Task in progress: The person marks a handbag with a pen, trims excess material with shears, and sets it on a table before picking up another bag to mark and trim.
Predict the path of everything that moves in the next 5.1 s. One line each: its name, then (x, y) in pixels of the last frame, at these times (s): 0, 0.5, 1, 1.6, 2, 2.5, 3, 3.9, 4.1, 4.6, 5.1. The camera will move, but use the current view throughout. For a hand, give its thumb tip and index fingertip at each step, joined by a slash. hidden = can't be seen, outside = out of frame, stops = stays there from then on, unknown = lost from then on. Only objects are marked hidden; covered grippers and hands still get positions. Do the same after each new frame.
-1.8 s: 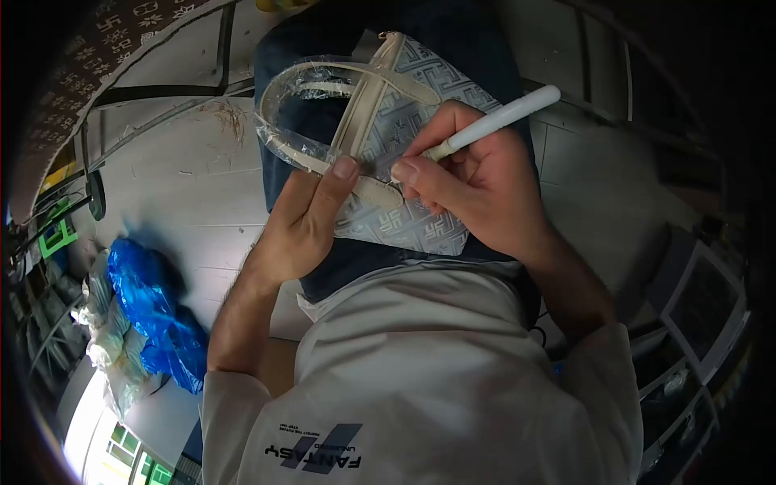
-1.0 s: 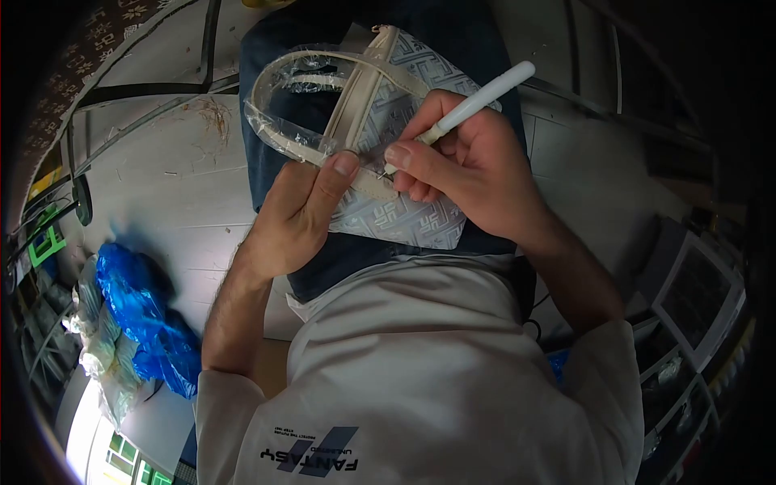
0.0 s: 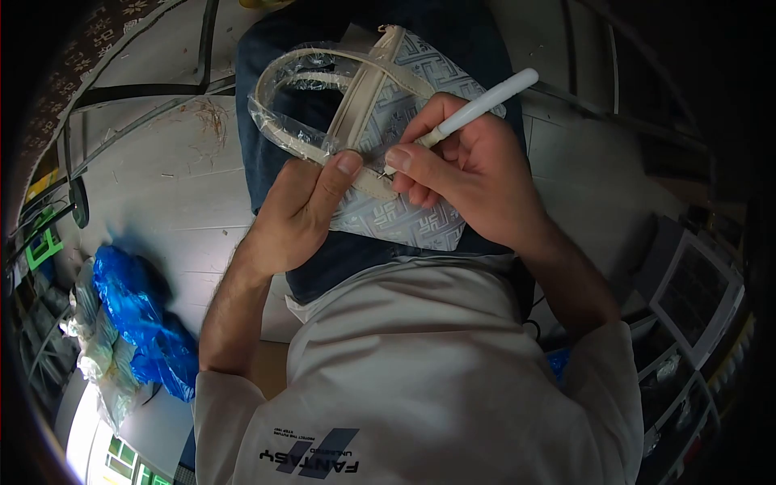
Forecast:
white marking pen: (463, 116) (462, 110) (461, 220) (470, 128) (463, 125) (473, 124) (480, 156) (470, 111) (469, 113) (470, 110) (474, 108)
left hand: (347, 151)/(359, 187) (355, 153)/(360, 185) (354, 155)/(360, 192) (351, 144)/(356, 185) (355, 144)/(355, 191) (360, 146)/(361, 192) (364, 141)/(371, 180) (365, 139)/(380, 168) (364, 138)/(374, 172) (370, 142)/(369, 186) (369, 161)/(369, 175)
right hand: (393, 157)/(406, 153) (393, 165)/(409, 155) (376, 178)/(397, 174) (393, 163)/(405, 152) (392, 167)/(402, 158) (402, 165)/(409, 158) (393, 182)/(417, 177) (398, 152)/(408, 146) (394, 155)/(407, 149) (395, 160)/(411, 152) (404, 152)/(414, 149)

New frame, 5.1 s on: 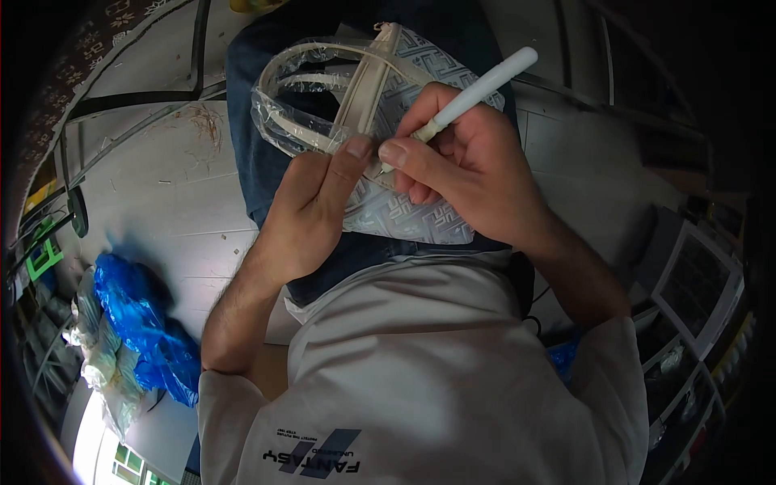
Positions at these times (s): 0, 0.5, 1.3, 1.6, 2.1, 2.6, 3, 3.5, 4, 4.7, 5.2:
blue-grey patterned handbag with cream handles: (393, 126) (399, 124) (401, 125) (406, 122) (361, 194) (355, 196) (343, 204) (344, 198) stops
white marking pen: (461, 104) (470, 105) (478, 120) (504, 141) (478, 118) (507, 110) (451, 106) (466, 94) (408, 102) (414, 117) (415, 119)
left hand: (360, 162)/(361, 176) (371, 142)/(375, 183) (364, 139)/(368, 188) (360, 153)/(364, 171) (248, 199)/(308, 148) (318, 151)/(335, 141) (314, 163)/(332, 127) (326, 160)/(345, 143) (323, 175)/(313, 134) (309, 174)/(303, 160) (323, 176)/(316, 143)
right hand: (391, 152)/(402, 149) (399, 154)/(412, 149) (405, 169)/(414, 159) (418, 171)/(417, 158) (399, 114)/(406, 67) (482, 99)/(408, 43) (372, 145)/(370, 135) (381, 119)/(373, 99) (362, 104)/(355, 56) (376, 112)/(370, 56) (376, 121)/(375, 57)

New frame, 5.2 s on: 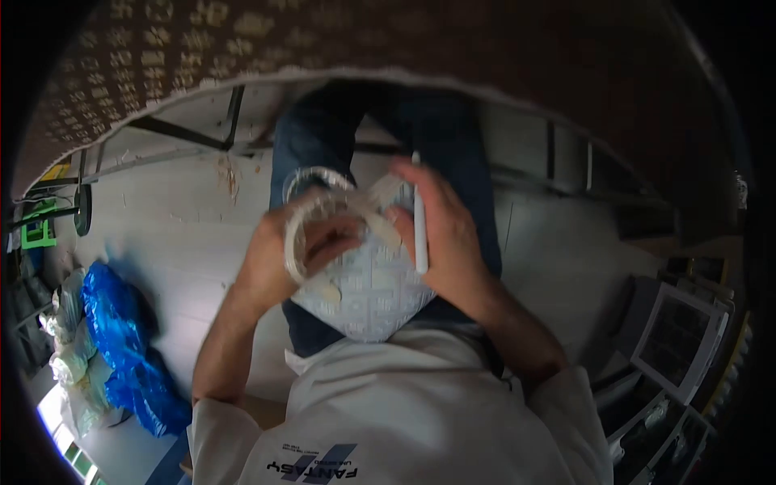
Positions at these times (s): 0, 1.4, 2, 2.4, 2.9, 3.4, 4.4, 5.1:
white marking pen: (420, 218) hidden hidden hidden hidden hidden hidden (423, 262)
black thread shears: hidden (468, 201) (402, 222) (398, 219) (400, 218) (410, 225) hidden hidden
left hand: (350, 249)/(350, 225) (362, 212)/(360, 203) (360, 194)/(357, 191) (362, 199)/(356, 191) (368, 201)/(362, 191) (362, 195)/(360, 190) (354, 278)/(370, 235) (369, 284)/(380, 250)
right hand: (393, 216)/(400, 171) (466, 221)/(446, 184) (400, 235)/(402, 209) (393, 233)/(406, 214) (397, 230)/(406, 216) (401, 235)/(408, 220) unknown

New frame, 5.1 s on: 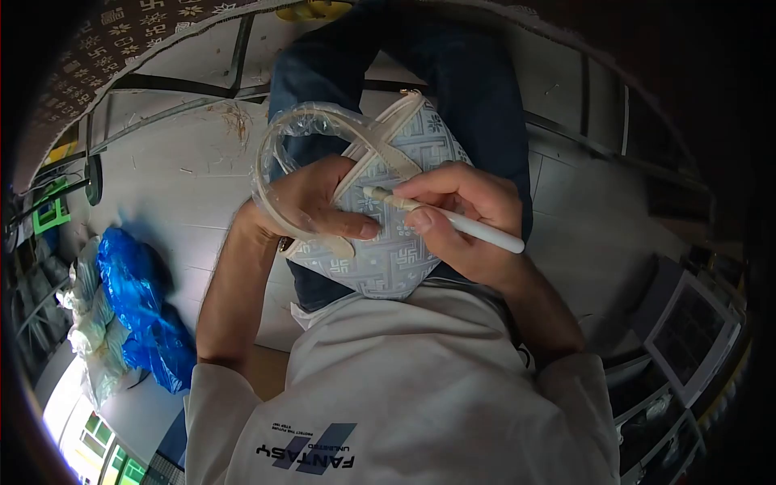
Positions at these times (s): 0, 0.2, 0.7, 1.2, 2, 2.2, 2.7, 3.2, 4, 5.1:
blue-grey patterned handbag with cream handles: (386, 209) (381, 211) (378, 208) (378, 211) (373, 212) (377, 212) (381, 211) (380, 209) (380, 210) (402, 196)
white marking pen: (443, 217) (435, 215) (460, 211) (498, 147) (485, 137) (492, 153) (491, 123) (486, 136) (470, 128) (458, 227)
left hand: (376, 240)/(392, 199) (376, 241)/(394, 196) (366, 254)/(393, 195) (369, 148)/(381, 165) (370, 143)/(394, 178) (376, 150)/(400, 164) (373, 154)/(397, 167) (368, 151)/(392, 157) (369, 145)/(402, 167) (419, 236)/(425, 210)
right hand: (423, 199)/(405, 195) (407, 208)/(398, 190) (429, 206)/(420, 187) (448, 136)/(433, 143) (405, 162)/(421, 160) (399, 165)/(420, 166) (423, 149)/(435, 151) (403, 157)/(416, 159) (392, 162)/(408, 160) (390, 245)/(395, 136)

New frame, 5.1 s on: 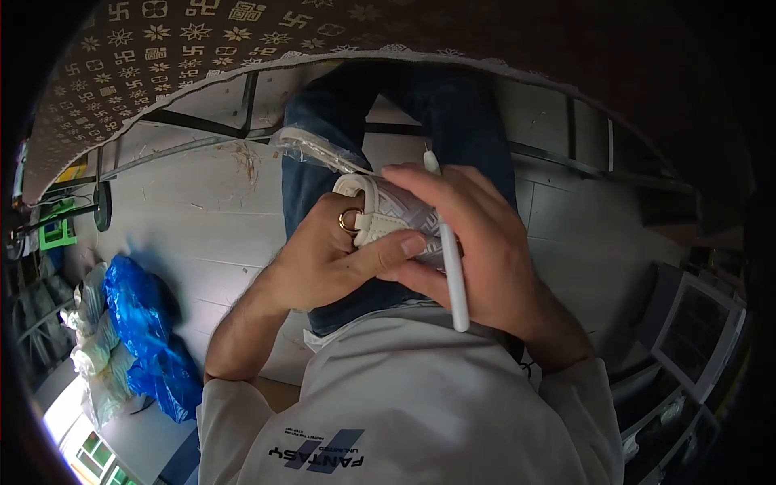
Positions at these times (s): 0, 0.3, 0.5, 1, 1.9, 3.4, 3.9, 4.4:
blue-grey patterned handbag with cream handles: (405, 221) (408, 235) (403, 239) (405, 235) (402, 233) (394, 226) (391, 228) (358, 243)
white marking pen: (447, 240) (502, 194) (475, 165) (473, 154) (456, 145) (483, 202) (478, 197) (434, 229)
left hand: (420, 250)/(423, 232) (405, 249)/(411, 236) (408, 242)/(411, 228) (411, 235)/(407, 229) (410, 242)/(412, 231) (414, 238)/(400, 233) (417, 264)/(399, 247) (321, 304)/(343, 268)
right hand: (398, 259)/(399, 177) (466, 177)/(430, 130) (406, 197)/(391, 180) (396, 197)/(409, 190) (391, 192)/(403, 190) (398, 209)/(409, 203) (397, 234)/(411, 224) (380, 264)/(369, 252)

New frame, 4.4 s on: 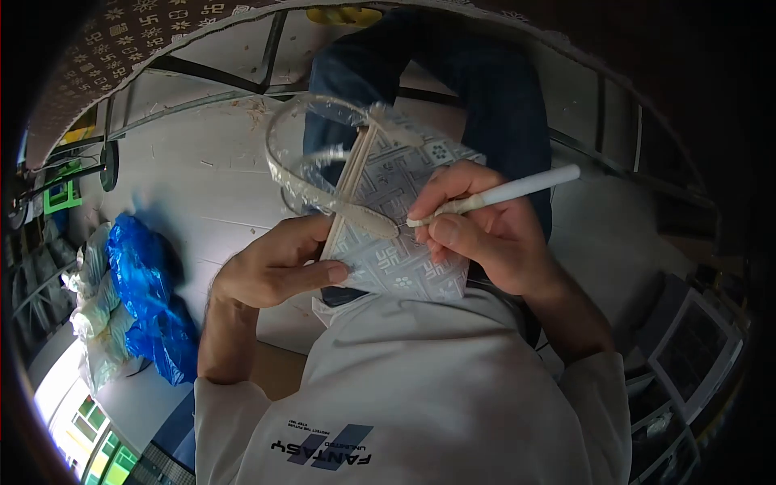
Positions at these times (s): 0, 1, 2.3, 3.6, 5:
blue-grey patterned handbag with cream handles: (398, 204) (434, 166) (436, 168) (416, 204) (434, 208)
white marking pen: (495, 195) (480, 242) (478, 251) (566, 176) (551, 182)
left hand: (350, 270)/(376, 231) (417, 238)/(418, 212) (420, 235)/(419, 215) (377, 161)/(385, 157) (423, 157)/(419, 191)
right hand: (429, 228)/(417, 214) (411, 202)/(430, 198) (418, 218)/(430, 211) (539, 159)/(511, 100) (469, 168)/(483, 164)

